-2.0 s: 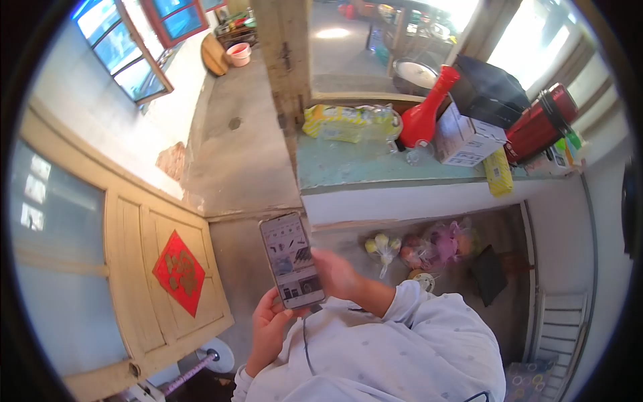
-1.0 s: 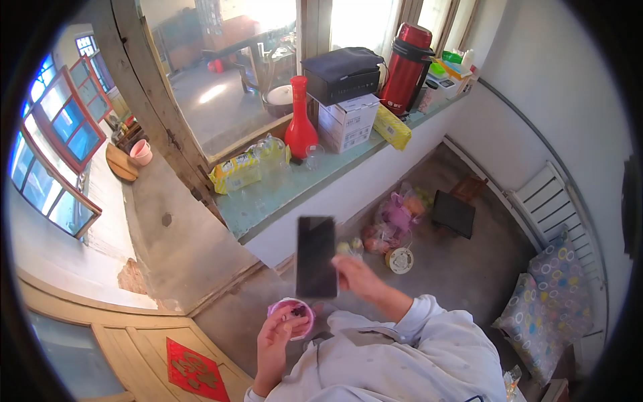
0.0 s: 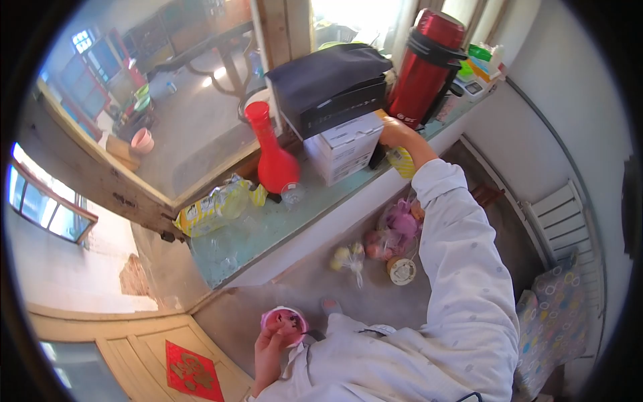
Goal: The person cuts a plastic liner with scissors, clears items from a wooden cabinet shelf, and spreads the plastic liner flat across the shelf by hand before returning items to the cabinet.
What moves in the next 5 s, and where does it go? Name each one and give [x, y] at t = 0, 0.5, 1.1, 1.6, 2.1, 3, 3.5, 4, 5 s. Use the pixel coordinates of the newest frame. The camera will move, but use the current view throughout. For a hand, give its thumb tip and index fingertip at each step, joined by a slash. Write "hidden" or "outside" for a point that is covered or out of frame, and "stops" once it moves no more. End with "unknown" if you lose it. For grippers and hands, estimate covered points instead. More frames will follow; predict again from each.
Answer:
pink waste bin with bag: [284, 326] [284, 326] [284, 326] [283, 325] [205, 321] [126, 209] [130, 164] [157, 124] [209, 70]
left hand: [280, 332]/[283, 326] [252, 335]/[257, 331] [258, 343]/[258, 346] [264, 331]/[262, 332] [184, 333]/[187, 333] [100, 209]/[102, 210] [111, 162]/[112, 158] [140, 126]/[140, 117] [173, 90]/[172, 93]
right hand: [387, 143]/[386, 140] [396, 123]/[393, 120] [363, 312]/[366, 315] [312, 324]/[315, 325] [219, 312]/[225, 310] [131, 204]/[134, 206] [133, 162]/[136, 164] [161, 122]/[162, 125] [206, 67]/[207, 68]

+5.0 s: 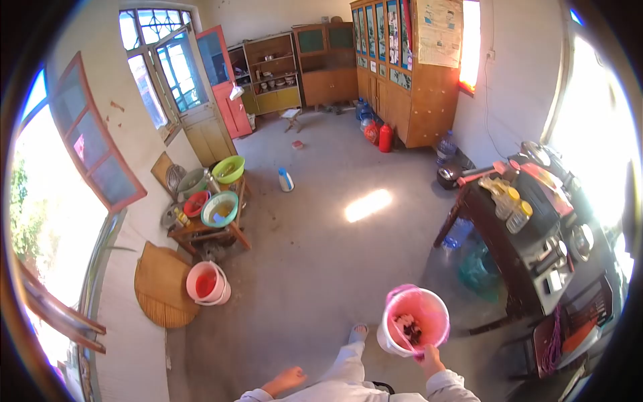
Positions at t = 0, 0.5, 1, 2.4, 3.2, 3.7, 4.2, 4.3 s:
pink waste bin with bag: [414, 322] [447, 277] [451, 279] hidden hidden hidden hidden hidden
left hand: [305, 377]/[300, 373] [354, 280]/[353, 283] [365, 318]/[364, 323] [289, 275]/[290, 277] [220, 161]/[221, 164] [211, 170]/[213, 175] stops
right hand: [423, 346]/[421, 342] [444, 293]/[442, 292] [446, 289]/[445, 288] [384, 205]/[383, 206] [261, 145]/[261, 146] [228, 156]/[229, 157] [219, 169]/[216, 168] [219, 168]/[217, 167]

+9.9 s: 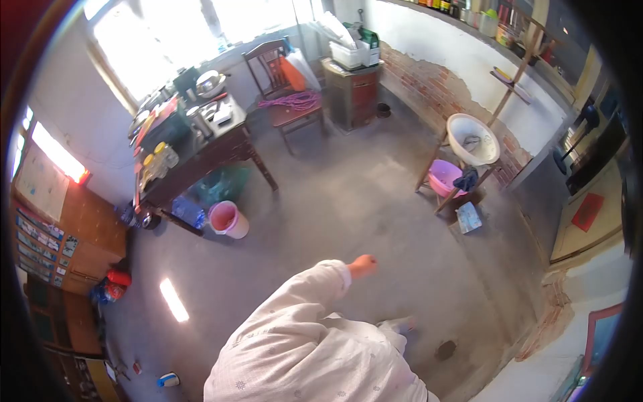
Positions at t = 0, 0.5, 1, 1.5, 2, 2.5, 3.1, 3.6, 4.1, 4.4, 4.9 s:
left hand: [370, 268]/[371, 267] [420, 266]/[417, 266] [536, 188]/[534, 187] [544, 182]/[543, 185] [543, 170]/[542, 171] [573, 156]/[572, 158] [563, 118]/[564, 119] [549, 100]/[549, 102] [546, 77]/[547, 78] [553, 80]/[553, 80] [557, 76]/[558, 81]
right hand: [420, 368]/[416, 371] [534, 292]/[533, 293] [560, 266]/[559, 266] [575, 248]/[573, 248] [589, 204]/[588, 206] [592, 167]/[591, 169] [590, 171]/[591, 173] [575, 120]/[575, 120] [563, 102]/[563, 103] [560, 104]/[559, 106] [561, 81]/[561, 82]

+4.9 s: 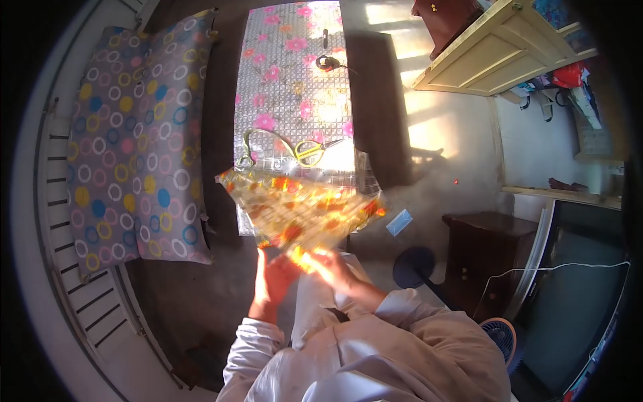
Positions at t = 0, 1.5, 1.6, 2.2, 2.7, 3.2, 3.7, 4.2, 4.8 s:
orange-flowered plastic liner: [299, 209] [244, 192] [244, 191] [262, 193] [265, 201] [276, 232] [279, 353] outside outside
yellow-handled scissors: [315, 150] [308, 119] [302, 101] [301, 91] [301, 91] [289, 99] [304, 224] outside outside
left hand: [267, 253]/[291, 254] [204, 255]/[204, 260] [210, 250]/[210, 255] [227, 261]/[229, 266] [243, 291]/[245, 293] [265, 324]/[267, 321] outside outside outside
right hand: [309, 258]/[306, 257] [321, 112]/[322, 109] [319, 101]/[320, 99] [308, 51]/[307, 49] [302, 63]/[302, 62] [285, 101]/[282, 93] [303, 240]/[287, 235] outside outside

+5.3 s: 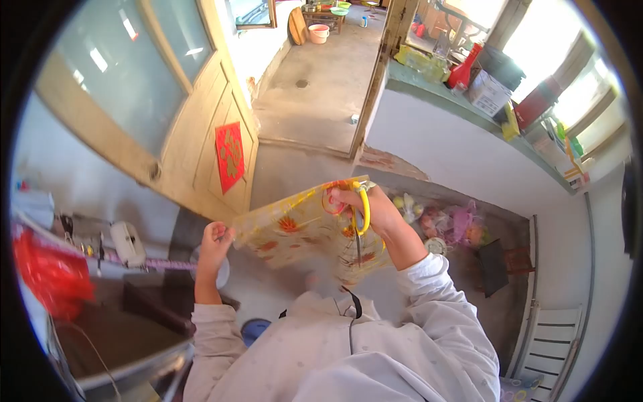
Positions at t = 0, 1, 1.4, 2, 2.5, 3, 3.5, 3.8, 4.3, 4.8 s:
orange-flowered plastic liner: [301, 229] outside outside outside outside outside outside outside hidden hidden
yellow-handled scissors: [360, 216] [341, 22] [344, 36] [359, 25] [389, 13] [396, 4] outside outside hidden hidden
left hand: [225, 227]/[223, 229] outside outside outside outside outside outside outside outside outside
right hand: [337, 193]/[334, 195] [334, 15]/[336, 17] [339, 31]/[348, 33] [355, 22]/[359, 23] [388, 11]/[387, 12] [395, 4]/[395, 3] outside outside outside outside

